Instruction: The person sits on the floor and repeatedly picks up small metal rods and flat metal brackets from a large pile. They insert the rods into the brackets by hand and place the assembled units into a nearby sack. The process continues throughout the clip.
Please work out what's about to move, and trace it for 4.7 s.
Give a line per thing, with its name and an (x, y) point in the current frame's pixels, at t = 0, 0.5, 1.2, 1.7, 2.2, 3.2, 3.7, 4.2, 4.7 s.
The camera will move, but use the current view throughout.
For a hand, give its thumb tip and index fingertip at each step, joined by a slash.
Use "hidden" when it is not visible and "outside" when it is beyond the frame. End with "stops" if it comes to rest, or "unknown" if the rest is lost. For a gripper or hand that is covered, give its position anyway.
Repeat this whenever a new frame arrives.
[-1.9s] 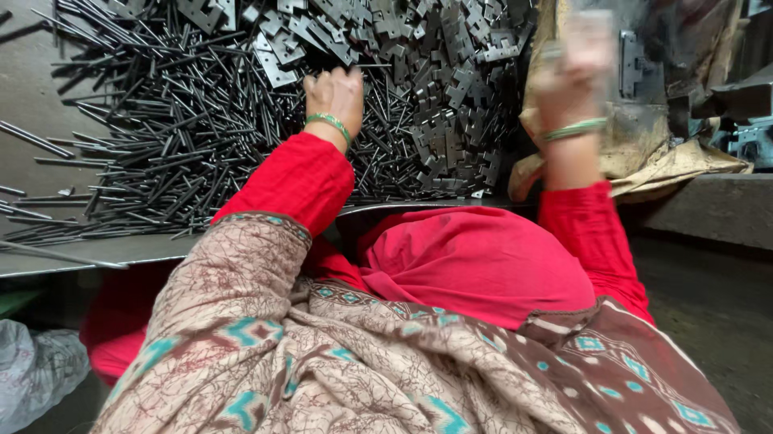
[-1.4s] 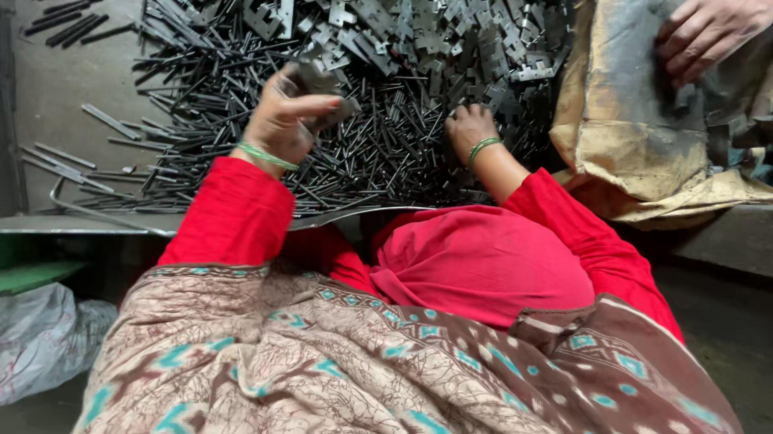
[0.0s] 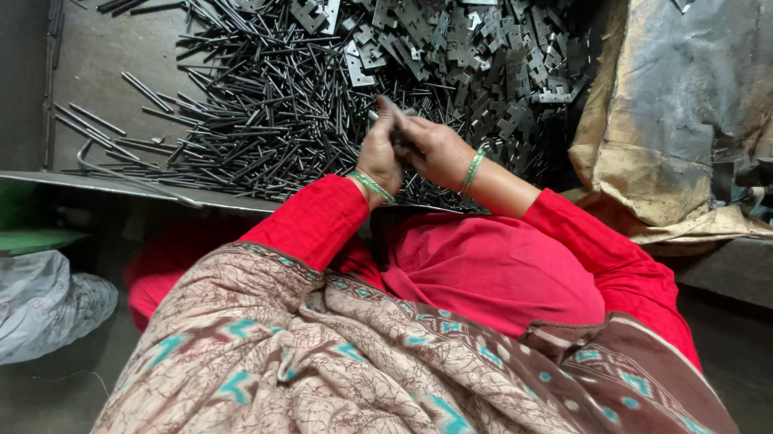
long U-shaped metal tongs: (127, 175) (127, 175) (127, 175) (256, 160) (451, 54) (497, 101) (448, 14) (553, 35) outside
left hand: (392, 106)/(409, 116) (218, 135)/(213, 115) (202, 162)/(207, 158) (335, 176)/(324, 160) (235, 111)/(205, 81) (191, 117)/(169, 111) (184, 118)/(166, 115) (184, 112)/(168, 109) (179, 110)/(168, 111)
right hand: (404, 143)/(395, 103) (645, 111)/(657, 92) (418, 135)/(397, 105) (357, 221)/(308, 116) (455, 107)/(462, 67) (511, 130)/(526, 96) (470, 69)/outside (558, 89)/(577, 37) (482, 41)/outside

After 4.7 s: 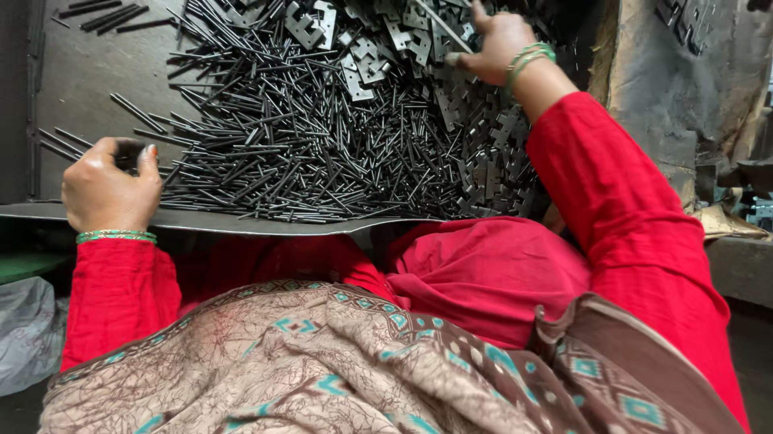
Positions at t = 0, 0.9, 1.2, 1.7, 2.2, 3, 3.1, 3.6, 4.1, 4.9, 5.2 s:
long U-shaped metal tongs: (447, 22) (431, 73) (385, 35) (390, 136) (367, 96) (402, 169) (432, 126) (417, 168) (412, 171) (460, 118) (459, 158)
left hand: (150, 149)/(138, 151) (148, 154)/(135, 155) (149, 148)/(135, 151) (150, 149)/(135, 152) (151, 149)/(137, 151) (145, 160)/(135, 161) (145, 161)/(138, 163) (140, 165)/(137, 161) (144, 163)/(136, 162) (150, 163)/(136, 162) (143, 169)/(131, 170)
right hand: (454, 63)/(481, 2) (458, 130)/(481, 67) (402, 82)/(423, 22) (430, 167)/(435, 105) (418, 142)/(424, 77) (454, 197)/(456, 135) (468, 170)/(484, 117) (454, 200)/(456, 150) (449, 199)/(454, 151) (465, 142)/(487, 107) (474, 187)/(491, 156)

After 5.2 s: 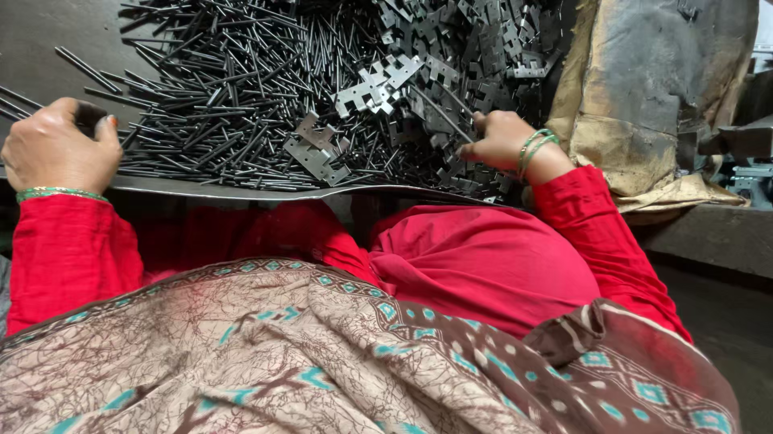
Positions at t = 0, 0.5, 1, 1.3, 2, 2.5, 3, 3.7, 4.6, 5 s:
long U-shaped metal tongs: (447, 112) (305, 76) (122, 77) stops
notched metal hinge plate: hidden hidden (331, 134) (351, 131) (372, 80) (288, 32) (310, 56) (346, 93) (655, 57) (652, 75)
notched metal hinge plate: hidden hidden hidden hidden hidden (435, 114) (445, 100) (360, 93) hidden hidden
left hand: (106, 123)/(92, 124) (185, 97)/(148, 74) (309, 109)/(309, 93) (354, 141)/(355, 124) (370, 104)/(379, 73) (309, 58)/(305, 48) (325, 65)/(322, 63) (334, 74)/(346, 62) (312, 130)/(303, 116) (349, 118)/(344, 114)
right hand: (461, 153)/(479, 122) (348, 138)/(345, 63) (427, 137)/(410, 121) (408, 130)/(389, 113) (413, 88)/(422, 78) (437, 115)/(428, 100) (452, 91)/(435, 77) (389, 96)/(354, 47) (634, 82)/(649, 68) (430, 92)/(441, 54)

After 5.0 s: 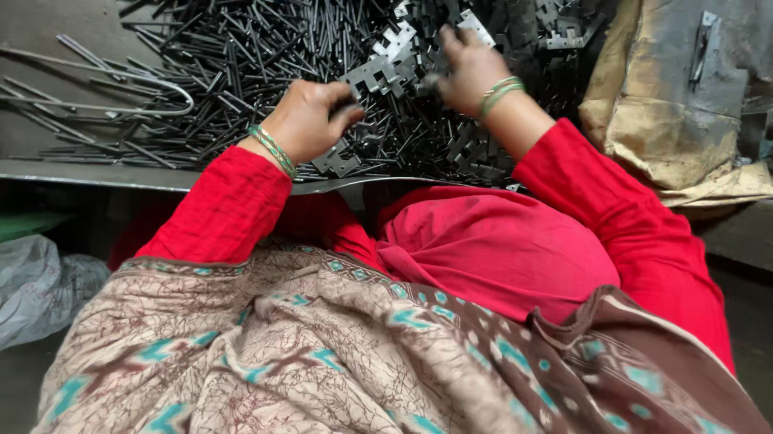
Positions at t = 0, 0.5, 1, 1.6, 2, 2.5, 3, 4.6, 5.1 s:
notched metal hinge plate: (344, 101) (221, 29) (330, 37) (403, 24) (724, 19) (720, 57) (720, 57) (720, 57) hidden
notched metal hinge plate: hidden (434, 87) (493, 53) (430, 30) hidden hidden hidden hidden hidden
notched metal hinge plate: hidden hidden hidden hidden hidden (365, 54) (277, 48) (611, 27) (745, 30)
left hand: (357, 106)/(352, 102) (276, 62)/(276, 14) (342, 43)/(340, 41) (401, 36)/(404, 31) (353, 79)/(351, 60) (355, 74)/(353, 56) (292, 59)/(292, 19) (368, 139)/(390, 138) (368, 140)/(378, 138)
right hand: (446, 74)/(458, 32) (444, 93)/(432, 74) (491, 29)/(487, 11) (443, 51)/(438, 13) (660, 65)/(665, 45) (462, 105)/(424, 81) (454, 105)/(453, 92) (582, 6)/outside (664, 64)/(660, 50)

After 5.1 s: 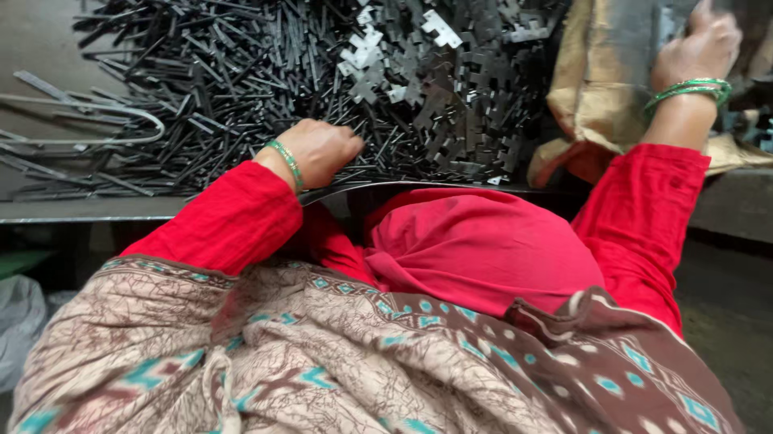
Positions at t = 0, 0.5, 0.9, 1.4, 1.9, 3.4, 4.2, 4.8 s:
long U-shaped metal tongs: (82, 123) (82, 123) (82, 123) (82, 123) (82, 123) (82, 123) outside (23, 64)
notched metal hinge plate: (289, 168) (289, 168) (289, 156) (406, 70) (388, 93) hidden hidden hidden
notched metal hinge plate: hidden (119, 62) (225, 105) (285, 139) (250, 98) hidden hidden hidden
left hand: (338, 156)/(347, 153) (138, 47)/(121, 26) (245, 119)/(227, 110) (274, 138)/(275, 140) (252, 81)/(252, 79) unknown
right hand: (620, 58)/(615, 45) (330, 154)/(306, 154) (324, 169)/(310, 167) (406, 86)/(408, 79) (395, 95)/(386, 61) outside (121, 164)/(64, 110) (244, 44)/outside

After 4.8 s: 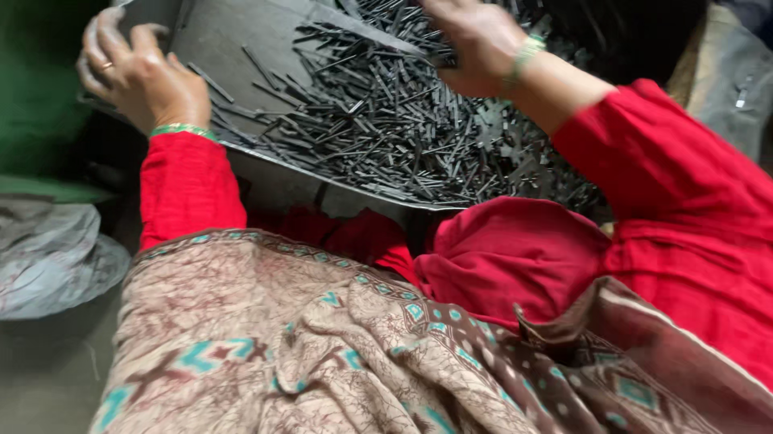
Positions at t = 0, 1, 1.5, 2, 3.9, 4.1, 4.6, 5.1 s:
long U-shaped metal tongs: (380, 34) (399, 92) (441, 64) (444, 109) (462, 105) (442, 98) (448, 143) (474, 61)
left hand: (170, 72)/(164, 50) (171, 75)/(162, 58) (187, 73)/(177, 59) (190, 61)/(176, 44) (203, 59)/(189, 46) (202, 58)/(195, 43) (208, 48)/(186, 39) (204, 56)/(184, 45)
right hand: (444, 66)/(419, 7) (434, 122)/(422, 53) (475, 101)/(472, 50) (475, 126)/(472, 96) (501, 130)/(487, 88) (476, 126)/(465, 93) (494, 165)/(466, 121) (509, 107)/(507, 40)

